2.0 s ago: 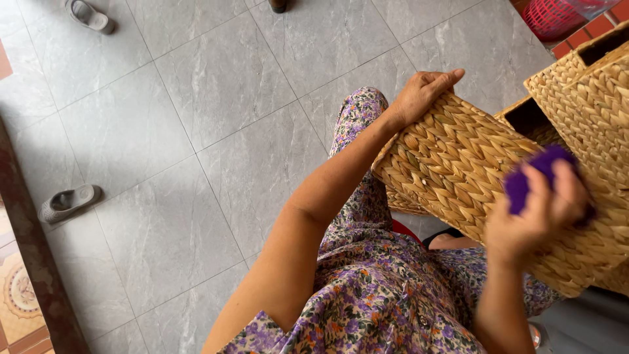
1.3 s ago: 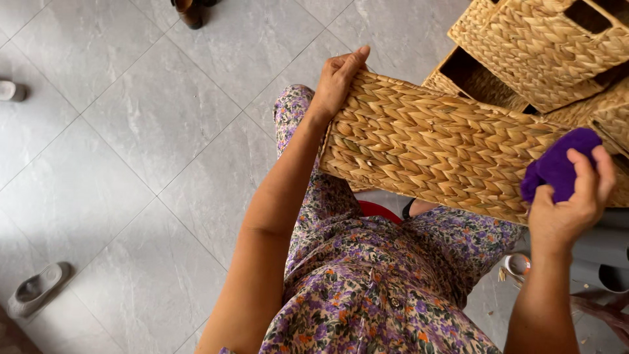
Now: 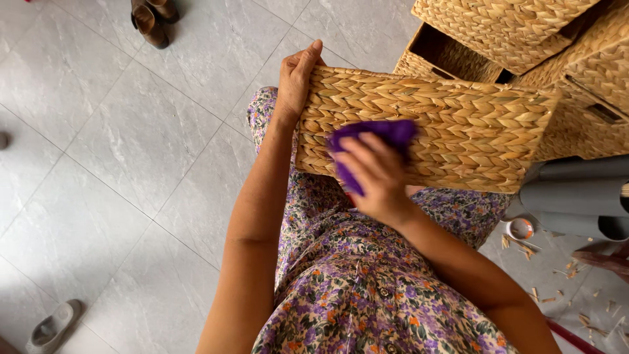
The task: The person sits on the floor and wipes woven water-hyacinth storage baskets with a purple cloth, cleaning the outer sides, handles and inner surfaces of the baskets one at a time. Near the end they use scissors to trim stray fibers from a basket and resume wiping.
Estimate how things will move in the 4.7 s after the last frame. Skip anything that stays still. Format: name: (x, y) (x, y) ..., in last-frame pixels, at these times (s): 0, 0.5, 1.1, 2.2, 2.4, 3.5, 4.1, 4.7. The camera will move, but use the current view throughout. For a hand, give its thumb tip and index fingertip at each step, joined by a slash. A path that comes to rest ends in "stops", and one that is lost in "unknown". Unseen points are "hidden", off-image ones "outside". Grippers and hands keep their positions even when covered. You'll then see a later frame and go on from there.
woven water-hyacinth basket: (421, 129) (421, 129) (421, 130) (421, 130) (419, 128) (417, 128) (414, 126) (398, 125)
purple cloth: (370, 149) (493, 160) (342, 118) (346, 136) (476, 157) (515, 146) (369, 114) (525, 160)
left hand: (316, 43)/(322, 71) (316, 46)/(322, 75) (305, 38)/(321, 71) (313, 44)/(321, 73) (315, 43)/(323, 73) (313, 41)/(325, 68) (311, 41)/(322, 66) (450, 74)/(445, 77)
right hand: (340, 173)/(339, 153) (474, 178)/(474, 162) (322, 151)/(311, 117) (334, 168)/(323, 152) (447, 171)/(448, 159) (495, 159)/(501, 141) (349, 142)/(344, 120) (512, 170)/(542, 142)

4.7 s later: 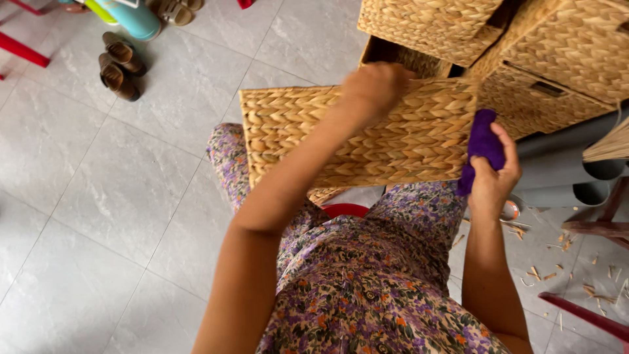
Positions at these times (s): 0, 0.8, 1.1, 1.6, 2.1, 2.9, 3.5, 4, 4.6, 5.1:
woven water-hyacinth basket: (360, 136) (394, 145) (407, 153) (374, 144) stops
purple cloth: (483, 148) (537, 149) (539, 164) (414, 127) (384, 140) (349, 167) (311, 184) (423, 144) (369, 138) (337, 138)
left hand: (395, 81)/(392, 84) (394, 52)/(389, 71) (306, 60)/(318, 78) (312, 94)/(301, 117) (310, 96)/(313, 119) (309, 94)/(311, 110) (304, 91)/(306, 106) (314, 91)/(318, 99) (308, 99)/(309, 120) (303, 92)/(302, 115)
right hand: (474, 159)/(493, 128) (525, 158)/(545, 122) (521, 181)/(547, 145) (403, 153)/(409, 125) (376, 159)/(372, 148) (349, 185)/(334, 181) (315, 211)/(294, 205) (415, 159)/(412, 146) (355, 156)/(350, 146) (318, 169)/(313, 152)

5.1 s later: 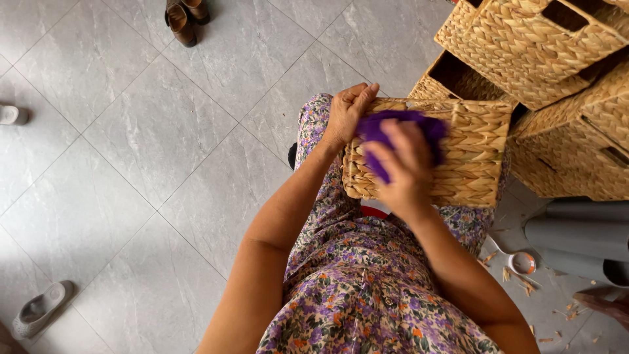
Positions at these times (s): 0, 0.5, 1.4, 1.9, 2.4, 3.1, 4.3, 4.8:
purple cloth: (398, 140) (498, 146) (472, 176) (435, 150) (377, 137) (380, 162) (427, 190) (378, 180)
right hand: (367, 164)/(371, 146) (479, 151)/(483, 142) (451, 190)/(452, 181) (417, 170)/(418, 157) (356, 163)/(351, 147) (367, 186)/(364, 177) (413, 212)/(408, 212) (365, 203)/(359, 196)

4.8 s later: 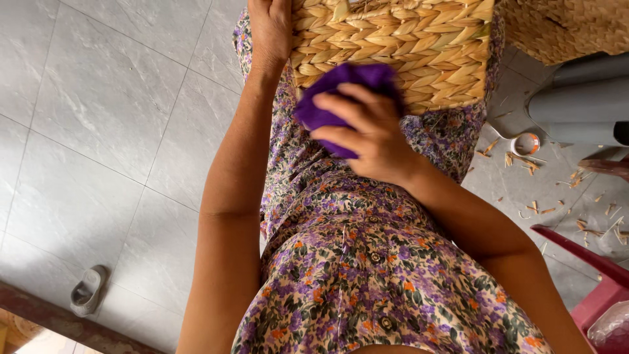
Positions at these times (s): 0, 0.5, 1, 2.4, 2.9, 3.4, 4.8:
woven water-hyacinth basket: (391, 49) (363, 59) (332, 69) (415, 50) (402, 49) (413, 44) (411, 41)
purple cloth: (344, 103) (499, 72) (456, 106) (290, 52) (541, 3) (326, 72) (457, 31)
right hand: (336, 135)/(325, 130) (483, 83)/(487, 64) (457, 117)/(474, 81) (282, 107)/(265, 85) (496, 47)/(504, 18) (317, 118)/(312, 112) (426, 66)/(421, 45)

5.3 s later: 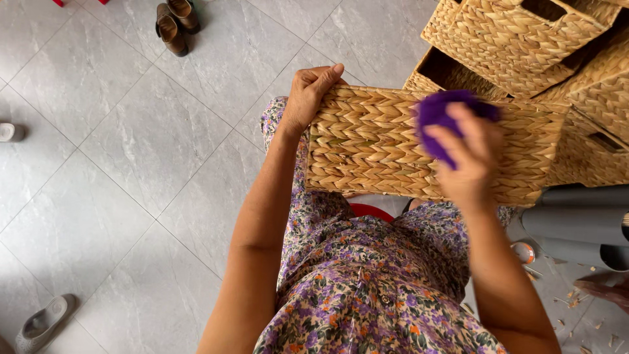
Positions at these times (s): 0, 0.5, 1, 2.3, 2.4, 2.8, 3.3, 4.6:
woven water-hyacinth basket: (432, 146) (430, 145) (432, 143) (422, 144) (424, 143) (422, 144) (425, 135) (432, 125)
purple cloth: (452, 121) (416, 119) (484, 136) (463, 170) (407, 160) (392, 161) (552, 176) (564, 122)
left hand: (340, 65)/(345, 89) (336, 62)/(342, 88) (336, 62)/(342, 87) (324, 59)/(328, 85) (322, 59)/(326, 84) (319, 60)/(325, 84) (306, 88)/(319, 66) (321, 43)/(332, 32)
right hand: (439, 149)/(434, 132) (387, 148)/(382, 130) (468, 160)/(464, 145) (440, 191)/(434, 181) (384, 188)/(378, 182) (384, 193)/(377, 189) (538, 193)/(550, 176) (531, 120)/(575, 107)

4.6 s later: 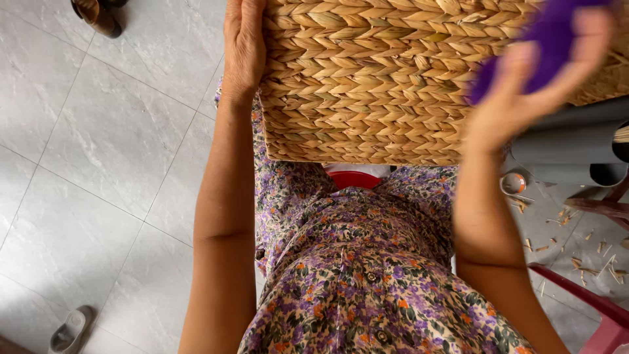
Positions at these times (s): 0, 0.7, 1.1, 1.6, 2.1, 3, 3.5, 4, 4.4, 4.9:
woven water-hyacinth basket: (398, 74) (399, 76) (411, 80) (404, 74) (416, 77) (413, 80) (406, 82) (403, 78) stops
purple cloth: (541, 47) (540, 52) (304, 34) (534, 54) (304, 85) (297, 126) (484, 134) (356, 109) (476, 91) (475, 42)
left hand: outside outside outside outside (276, 1)/outside (274, 8)/(284, 10) (276, 7)/(281, 9) outside outside outside
right hand: (504, 51)/(551, 26) (506, 76)/(520, 44) (305, 77)/(294, 48) (505, 77)/(540, 26) (311, 120)/(295, 102) (299, 158)/(283, 146) (467, 153)/(474, 132) (348, 132)/(345, 119) (448, 113)/(469, 85) (464, 74)/(456, 52)

